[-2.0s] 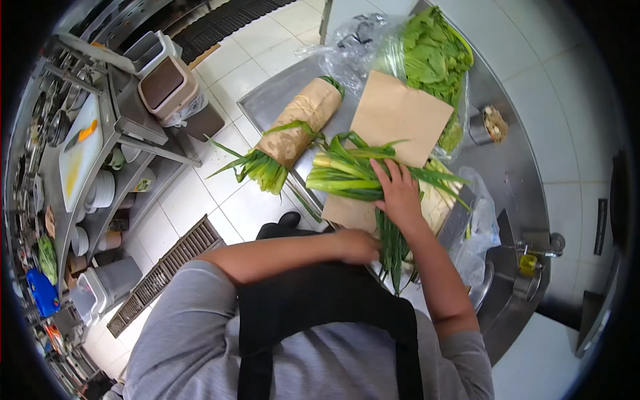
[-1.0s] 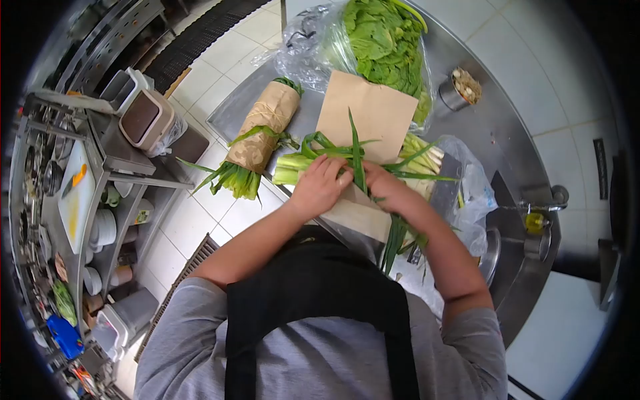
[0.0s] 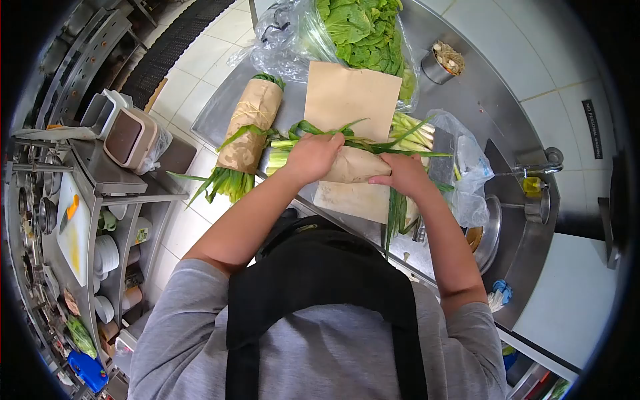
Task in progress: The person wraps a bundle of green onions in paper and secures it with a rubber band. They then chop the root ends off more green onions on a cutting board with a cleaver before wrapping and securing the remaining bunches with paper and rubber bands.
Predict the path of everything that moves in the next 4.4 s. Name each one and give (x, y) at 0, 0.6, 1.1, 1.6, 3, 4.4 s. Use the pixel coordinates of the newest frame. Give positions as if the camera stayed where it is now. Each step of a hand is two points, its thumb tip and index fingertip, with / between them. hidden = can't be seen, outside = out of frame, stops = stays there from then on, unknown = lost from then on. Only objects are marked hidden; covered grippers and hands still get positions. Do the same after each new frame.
bunch of green onions: (288, 152) (289, 144) (286, 154) (290, 155) (291, 161) (298, 131)
brown paper sheet: (351, 125) (349, 121) (352, 133) (354, 139) (353, 142) (355, 130)
left hand: (340, 147)/(340, 140) (340, 172)/(343, 138) (348, 181)/(351, 149) (342, 182)/(360, 150) (343, 194)/(355, 161) (348, 164)/(360, 128)
right hand: (370, 183)/(381, 159) (360, 170)/(374, 132) (356, 185)/(361, 162) (379, 203)/(378, 201) (398, 161)/(396, 156) (353, 168)/(366, 130)

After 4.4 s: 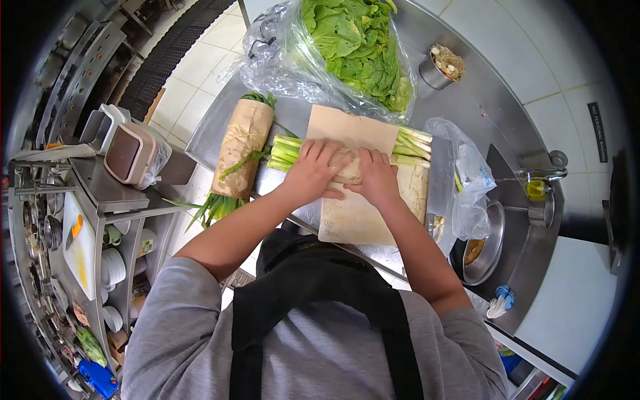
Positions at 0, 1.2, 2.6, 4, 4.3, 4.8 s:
bunch of green onions: (290, 153) (292, 167) (296, 161) (280, 98) (287, 103) (363, 123)
brown paper sheet: (349, 148) (358, 176) (348, 185) (278, 183) (275, 190) (322, 146)
left hand: (343, 185)/(353, 148) (328, 199)/(357, 178) (351, 198)/(360, 159) (291, 150)/(275, 128) (295, 160)/(272, 133) (341, 164)/(317, 121)
right hand: (348, 187)/(361, 148) (368, 165)/(375, 138) (345, 218)/(361, 179) (393, 135)/(395, 137) (427, 137)/(423, 137) (375, 162)/(356, 162)

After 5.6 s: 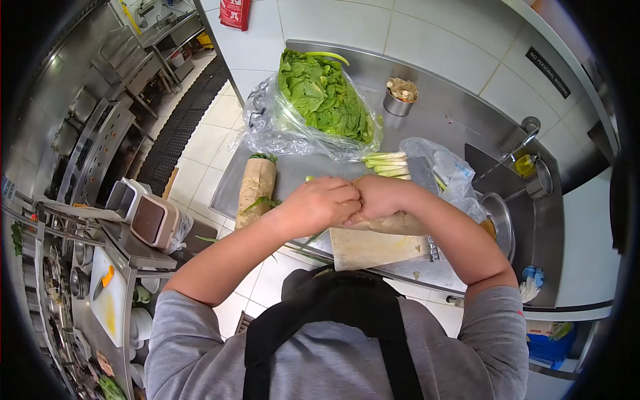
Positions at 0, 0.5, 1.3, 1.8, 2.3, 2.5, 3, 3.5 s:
bunch of green onions: (312, 181) (346, 186) (338, 114) (327, 159) (303, 208) (310, 178) (308, 166) (289, 144)
brown paper sheet: (385, 222) (397, 211) (410, 154) (399, 154) (356, 202) (345, 193) (357, 207) (316, 195)
thin rubber band: hidden hidden hidden hidden (324, 185) (347, 186) (335, 177) (304, 171)
left hand: (346, 217)/(354, 210) (309, 276)/(339, 275) (346, 150)/(299, 130) (336, 154)/(307, 141) (324, 161)/(353, 156) (303, 155)/(334, 172) (320, 196)/(342, 192) (312, 182)/(305, 165)
right hand: (348, 224)/(341, 197) (371, 213)/(352, 185) (353, 132)/(355, 100) (358, 161)/(335, 145) (341, 213)/(310, 187) (330, 206)/(323, 158) (324, 187)/(326, 162) (334, 179)/(338, 158)

